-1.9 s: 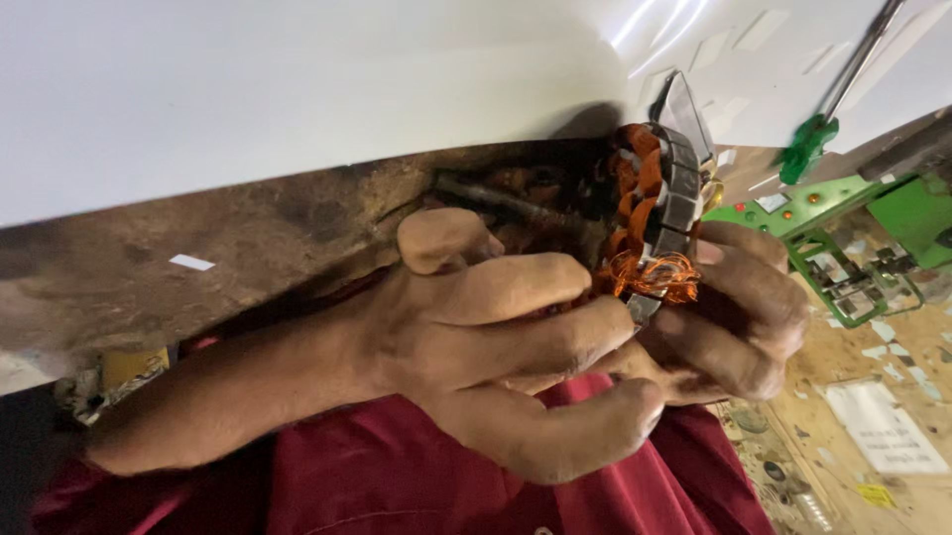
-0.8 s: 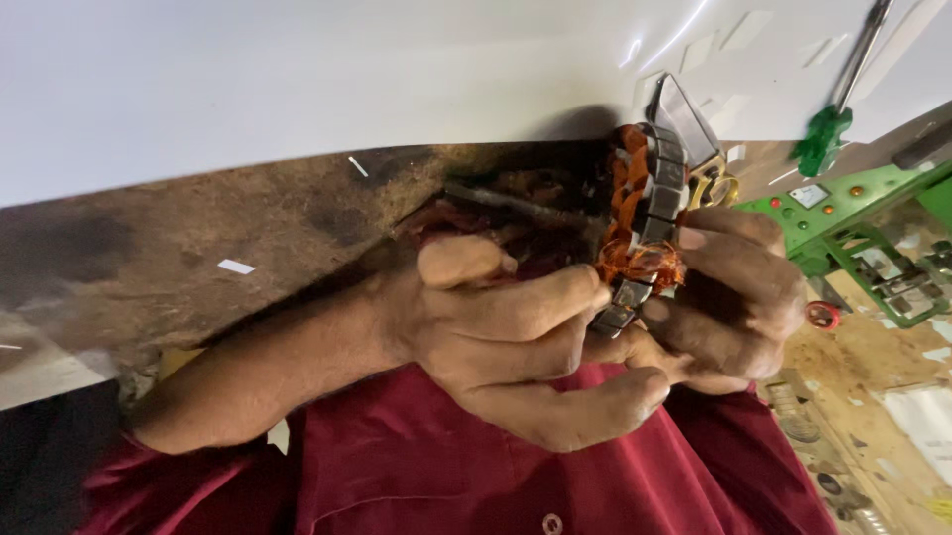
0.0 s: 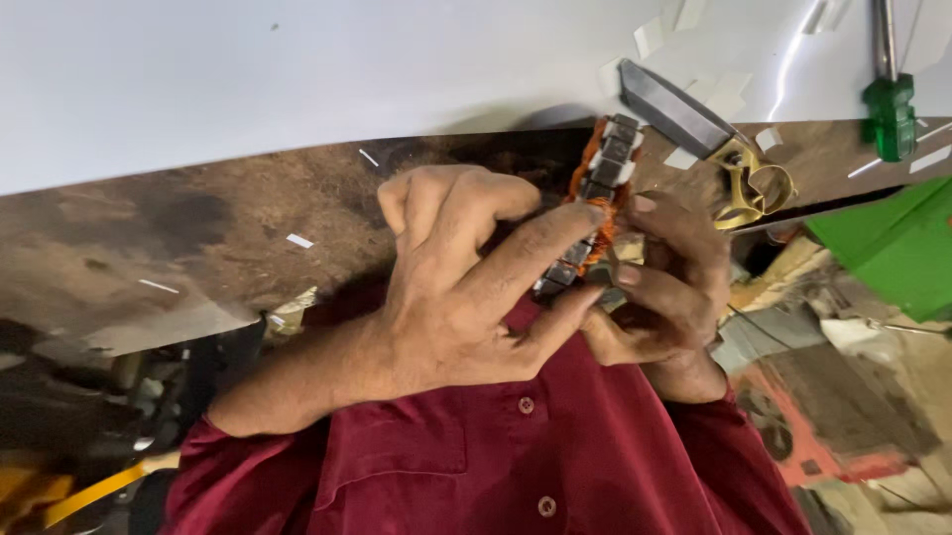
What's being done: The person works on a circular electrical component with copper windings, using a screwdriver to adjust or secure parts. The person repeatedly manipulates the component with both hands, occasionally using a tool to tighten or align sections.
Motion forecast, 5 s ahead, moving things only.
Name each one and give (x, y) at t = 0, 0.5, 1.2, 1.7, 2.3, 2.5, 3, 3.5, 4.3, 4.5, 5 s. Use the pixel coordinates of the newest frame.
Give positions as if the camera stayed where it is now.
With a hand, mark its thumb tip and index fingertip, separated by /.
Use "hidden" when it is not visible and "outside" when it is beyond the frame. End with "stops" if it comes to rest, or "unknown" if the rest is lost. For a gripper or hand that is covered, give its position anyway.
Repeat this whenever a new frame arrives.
circular stator with copper windings: (593, 202) (595, 218) (615, 238) (597, 234) (609, 226) (597, 218) (571, 239) (558, 266) (544, 254) (546, 249) (545, 210)
left hand: (601, 297)/(585, 216) (595, 281)/(584, 255) (579, 314)/(568, 293) (557, 343)/(555, 311) (569, 323)/(557, 294) (556, 307)/(546, 276) (543, 340)/(526, 272) (538, 355)/(529, 281) (519, 374)/(514, 312) (524, 362)/(518, 305) (532, 321)/(521, 263)
right hand: (560, 315)/(622, 275) (543, 312)/(610, 264) (553, 335)/(626, 290) (548, 326)/(621, 284) (570, 309)/(663, 250) (569, 302)/(637, 238) (564, 314)/(571, 265) (552, 332)/(564, 295) (555, 309)/(562, 300) (538, 308)/(560, 293) (537, 292)/(554, 255)

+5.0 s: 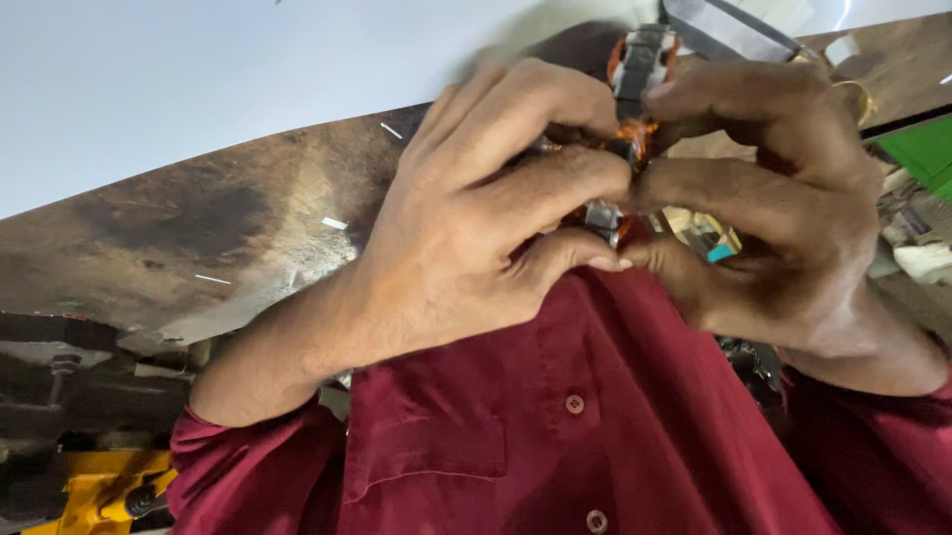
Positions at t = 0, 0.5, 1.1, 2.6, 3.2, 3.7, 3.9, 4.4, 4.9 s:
circular stator with copper windings: (631, 134) (637, 109) (635, 98) (628, 108) (631, 89) (649, 139) (658, 173) (650, 211) (676, 201)
left hand: (625, 268)/(610, 196) (619, 235)/(615, 185) (622, 252)/(595, 168) (610, 260)/(571, 151) (639, 246)/(597, 183) (635, 276)/(614, 194) (634, 273)/(612, 210) (646, 254)/(638, 191) (688, 240)/(685, 189)
right hand: (622, 239)/(642, 189) (619, 259)/(634, 201) (635, 255)/(660, 204) (627, 250)/(665, 195) (607, 222)/(631, 170) (646, 275)/(694, 194) (633, 301)/(755, 164) (923, 73)/outside outside

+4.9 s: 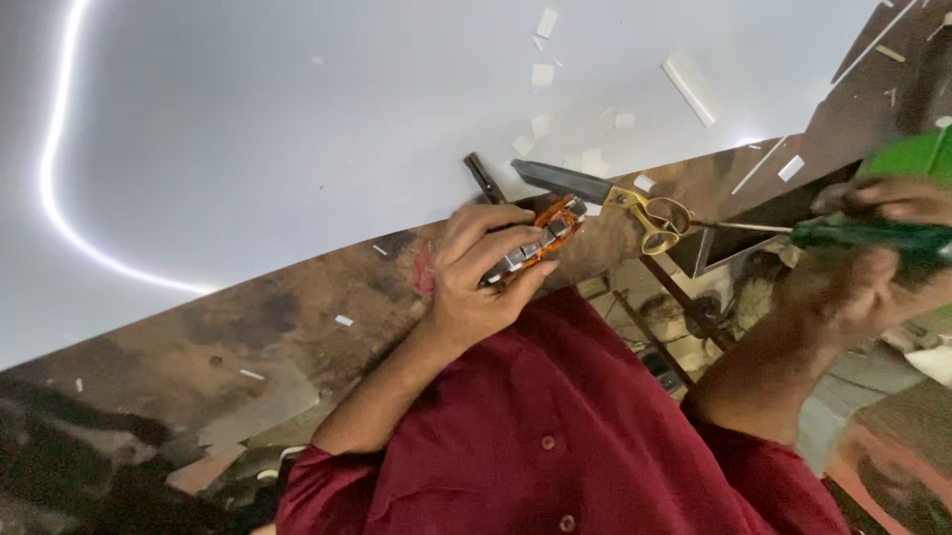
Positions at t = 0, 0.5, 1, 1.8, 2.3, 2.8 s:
circular stator with copper windings: (535, 242) (541, 218) (537, 185) (523, 175) (519, 176) (511, 170)
green-handled screwdriver: (788, 230) (807, 198) (690, 172) (680, 151) (632, 126) (749, 160)
left hand: (550, 264)/(535, 234) (566, 239)/(536, 205) (566, 215)/(538, 174) (564, 205)/(528, 166) (559, 206)/(527, 170) (549, 202)/(517, 167)
right hand: (852, 250)/(888, 222) (769, 198)/(778, 189) (711, 235)/(733, 171) (735, 173)/(664, 174) (684, 186)/(660, 120) (774, 192)/(705, 194)

